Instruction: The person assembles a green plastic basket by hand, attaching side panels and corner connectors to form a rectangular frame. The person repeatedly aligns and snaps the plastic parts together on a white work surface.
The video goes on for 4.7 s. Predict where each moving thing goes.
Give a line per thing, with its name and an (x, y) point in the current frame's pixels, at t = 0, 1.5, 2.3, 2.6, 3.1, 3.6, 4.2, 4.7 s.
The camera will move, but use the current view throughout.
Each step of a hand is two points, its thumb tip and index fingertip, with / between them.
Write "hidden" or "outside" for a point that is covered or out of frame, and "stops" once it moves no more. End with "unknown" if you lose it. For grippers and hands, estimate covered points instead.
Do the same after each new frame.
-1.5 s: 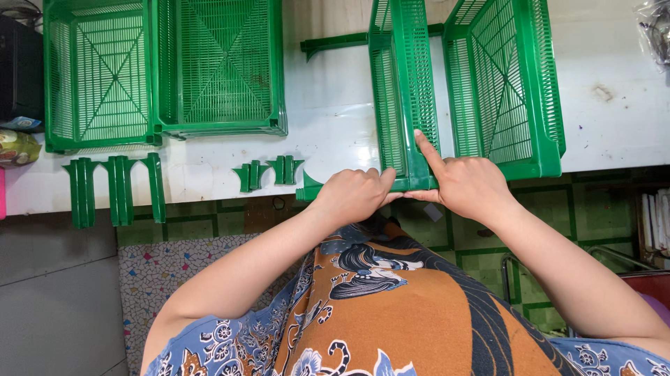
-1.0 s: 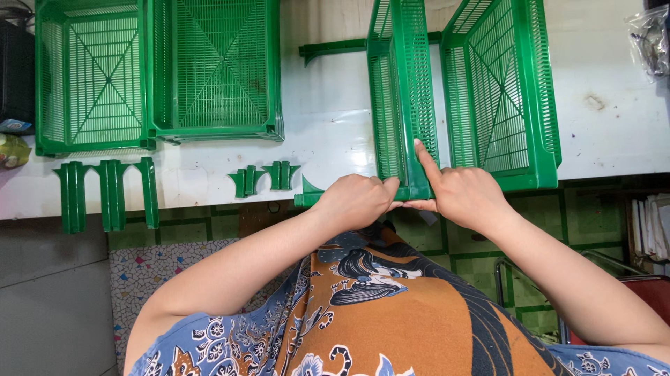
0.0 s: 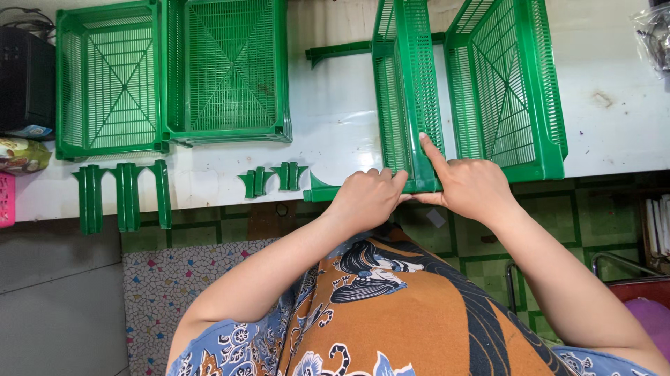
green two-tier plastic basket rack: (463, 96) (454, 78) (438, 93) (411, 96) (384, 94) (384, 85) (386, 78) (389, 78)
long green plastic corner post: (356, 191) (363, 169) (387, 169) (416, 167) (509, 136) (534, 134) (534, 137) (541, 138)
left hand: (407, 196)/(389, 185) (312, 154)/(313, 148) (345, 166)/(347, 161) (337, 157)/(345, 155) (315, 147)/(319, 141) (318, 134)/(315, 126) (317, 131)/(317, 127) (330, 200)/(328, 171)
right hand: (415, 202)/(427, 135) (414, 174)/(408, 157) (433, 181)/(439, 164) (438, 185)/(453, 166) (457, 175)/(481, 148) (470, 165)/(485, 147) (469, 159)/(499, 141) (394, 196)/(390, 169)

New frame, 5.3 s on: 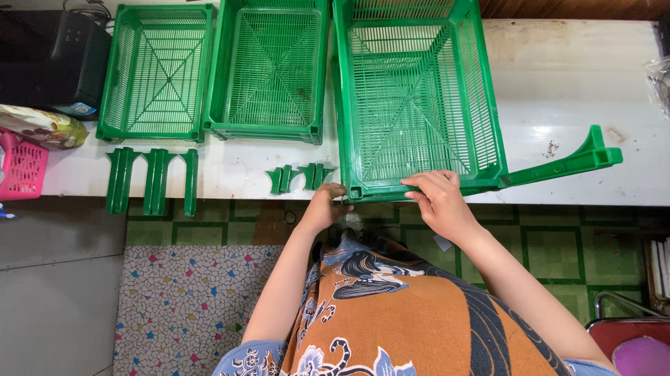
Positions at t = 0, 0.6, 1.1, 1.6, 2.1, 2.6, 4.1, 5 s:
green two-tier plastic basket rack: (417, 102) (414, 105) (408, 106) (391, 108) (389, 105) (403, 98) (434, 97) (434, 97)
long green plastic corner post: (560, 167) (570, 184) (552, 210) (515, 212) (488, 211) (462, 194) (482, 192) (482, 192)
long green plastic corner post: (191, 183) (191, 183) (191, 183) (191, 183) (191, 183) (191, 183) (191, 183) (215, 173)
left hand: (351, 210)/(347, 194) (339, 209)/(343, 190) (337, 200)/(351, 178) (335, 208)/(351, 185) (348, 193)/(368, 176) (367, 174)/(396, 155) (240, 196)/(216, 179) (240, 192)/(229, 180)
right hand: (410, 194)/(404, 185) (417, 196)/(414, 185) (433, 197)/(435, 189) (434, 205)/(435, 195) (442, 202)/(443, 194) (451, 182)/(450, 177) (334, 206)/(320, 181) (338, 207)/(324, 183)

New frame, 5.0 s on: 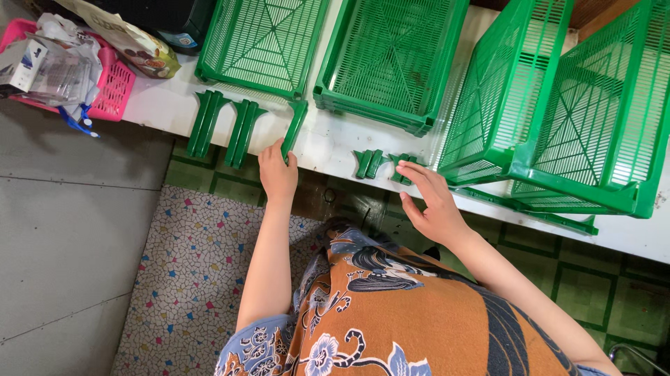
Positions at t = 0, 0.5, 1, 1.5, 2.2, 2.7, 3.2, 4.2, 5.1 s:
green two-tier plastic basket rack: (560, 113) (560, 113) (560, 113) (560, 113) (503, 100) (492, 98) (485, 101) (475, 103) (468, 106)
long green plastic corner post: (293, 129) (393, 112) (665, 193) outside outside outside outside outside outside
left hand: (290, 154)/(281, 139) (340, 136)/(333, 112) (465, 182)/(490, 150) (552, 218)/(594, 173) (531, 219)/(517, 163) (519, 219)/(514, 140) (511, 219)/(520, 141) (505, 218)/(516, 142) (502, 219)/(513, 143)
right hand: (401, 196)/(398, 168) (433, 187)/(438, 159) (495, 191)/(512, 161) (565, 217)/(586, 196) (574, 232)/(573, 197) (552, 229)/(571, 218) (543, 230)/(571, 227) (533, 226)/(562, 227) (530, 223)/(567, 222)

